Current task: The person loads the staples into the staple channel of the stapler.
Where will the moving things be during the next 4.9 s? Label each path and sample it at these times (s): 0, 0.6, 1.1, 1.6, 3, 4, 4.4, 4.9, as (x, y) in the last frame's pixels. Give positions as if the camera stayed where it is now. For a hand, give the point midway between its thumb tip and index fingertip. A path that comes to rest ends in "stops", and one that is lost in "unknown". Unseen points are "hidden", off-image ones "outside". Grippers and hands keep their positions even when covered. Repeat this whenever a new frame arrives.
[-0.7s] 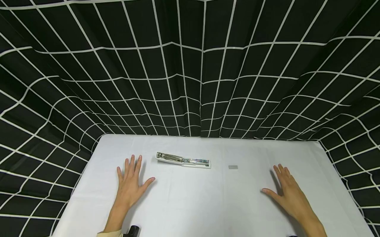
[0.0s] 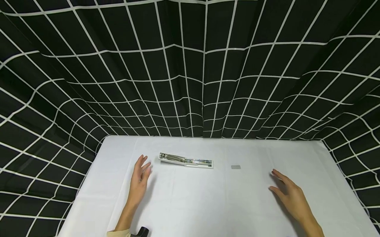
silver strip of staples: (236, 167) (236, 167) (236, 167) (236, 167) (221, 160) (208, 160) (206, 160) (204, 161)
left hand: (149, 161) (153, 158) (158, 157) (160, 155) (163, 154) unknown
right hand: (276, 178) (259, 174) (247, 169) (239, 165) (225, 157) (210, 158) (209, 160) (211, 163)

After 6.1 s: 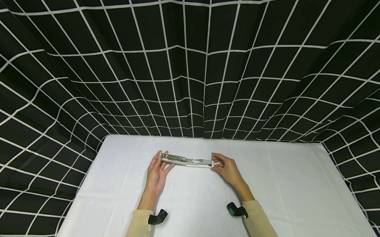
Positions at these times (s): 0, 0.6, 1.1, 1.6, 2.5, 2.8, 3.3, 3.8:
white stapler: (188, 161) (188, 161) (189, 160) (193, 160) (198, 160) (200, 161) stops
left hand: (164, 154) (168, 151) (174, 152) (185, 152) (197, 155) (202, 157) (210, 161) (210, 161)

